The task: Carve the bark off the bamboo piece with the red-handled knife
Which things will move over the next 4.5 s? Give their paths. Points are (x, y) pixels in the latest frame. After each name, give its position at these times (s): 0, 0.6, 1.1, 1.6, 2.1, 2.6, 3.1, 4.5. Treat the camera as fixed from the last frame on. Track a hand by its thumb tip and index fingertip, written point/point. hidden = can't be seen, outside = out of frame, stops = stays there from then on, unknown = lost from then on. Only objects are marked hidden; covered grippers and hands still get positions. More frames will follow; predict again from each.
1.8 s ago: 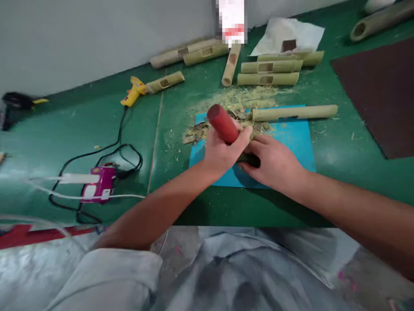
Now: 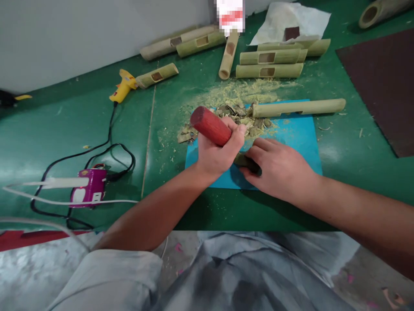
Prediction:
red-handled knife: (218, 132) (223, 132) (215, 122) (219, 125) (219, 124) (222, 121) (210, 117) (218, 120)
left hand: (249, 125)/(239, 144) (249, 125)/(237, 143) (246, 119)/(229, 144) (247, 116)/(235, 139) (247, 121)/(233, 124) (246, 110)/(238, 133) (234, 101)/(226, 122) (248, 107)/(234, 127)

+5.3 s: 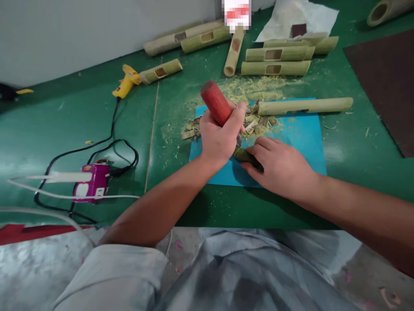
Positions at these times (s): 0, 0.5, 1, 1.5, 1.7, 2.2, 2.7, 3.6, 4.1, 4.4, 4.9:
red-handled knife: (222, 113) (217, 120) (215, 120) (215, 119) (215, 120) (216, 119) (222, 118) (219, 120) (214, 112) (214, 115) (220, 122)
left hand: (250, 95)/(237, 118) (246, 108)/(237, 128) (238, 106)/(235, 128) (237, 104)/(234, 127) (238, 105)/(235, 127) (243, 106)/(237, 128) (246, 106)/(235, 135) (244, 109)/(239, 133) (236, 96)/(230, 126) (238, 99)/(232, 124) (248, 112)/(238, 130)
right hand: (245, 162)/(249, 161) (243, 165)/(246, 163) (242, 165)/(247, 163) (242, 165)/(247, 162) (242, 164)/(247, 162) (243, 163)/(248, 161) (245, 158)/(248, 158) (245, 157)/(249, 158) stops

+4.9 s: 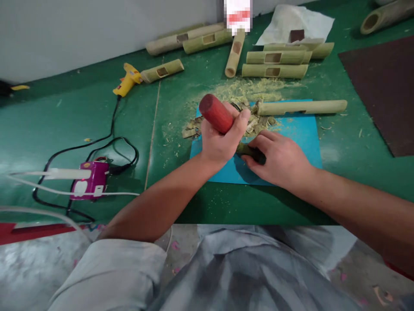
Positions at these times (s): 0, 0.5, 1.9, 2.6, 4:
red-handled knife: (222, 120) (224, 117) (217, 112) (224, 119) (217, 110)
left hand: (249, 111)/(239, 128) (257, 106)/(240, 132) (243, 97)/(235, 125) (250, 113)/(236, 135) (245, 95)/(236, 122)

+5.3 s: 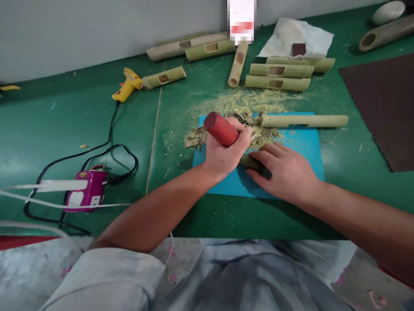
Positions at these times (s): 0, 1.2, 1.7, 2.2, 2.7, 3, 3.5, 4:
right hand: (249, 169)/(251, 160) (241, 184)/(258, 131) (241, 183)/(257, 132) (242, 181)/(257, 133) (242, 181)/(256, 133) (242, 182)/(256, 133) (240, 187)/(251, 136) (239, 190)/(259, 134)

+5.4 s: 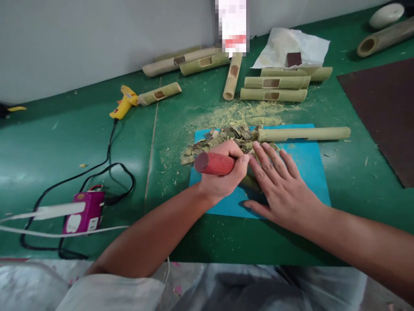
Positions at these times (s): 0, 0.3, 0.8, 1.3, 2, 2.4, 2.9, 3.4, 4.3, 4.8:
red-handled knife: (221, 165) (222, 165) (224, 165) (230, 168) (228, 166) (229, 167) (232, 164) (235, 166) (235, 170) (234, 171)
left hand: (248, 156)/(242, 167) (250, 156)/(243, 167) (253, 156)/(243, 168) (254, 159)/(244, 171) (254, 159)/(242, 170) (253, 161)/(242, 171) (255, 159)/(243, 170) (257, 161)/(244, 172) stops
right hand: (244, 201)/(250, 155) (243, 201)/(249, 154) (259, 176)/(266, 133) (278, 157)/(272, 151) (269, 163)/(272, 129) (270, 162)/(276, 127) (270, 181)/(275, 128) (290, 168)/(260, 126) (293, 180)/(255, 135) (294, 176)/(254, 136)

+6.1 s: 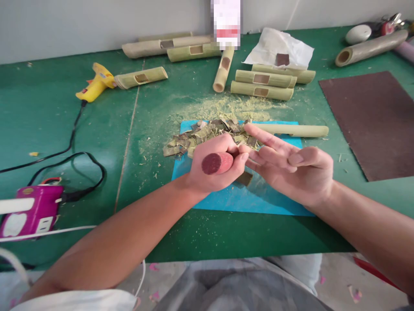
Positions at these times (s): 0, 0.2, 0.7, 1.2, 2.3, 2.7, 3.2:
red-handled knife: (221, 162) (219, 162) (218, 158) (207, 144) (212, 145) (205, 139) (211, 142)
left hand: (245, 153)/(231, 163) (244, 153)/(232, 164) (242, 150)/(232, 163) (236, 142)/(224, 161) (243, 139)/(231, 154) (237, 134)/(222, 159) (242, 136)/(231, 154)
right hand: (280, 156)/(240, 129) (278, 151)/(248, 130) (244, 178)/(246, 174) (243, 180)/(248, 180) (239, 176)/(243, 175) (241, 175)/(243, 174) (237, 176)/(240, 170)

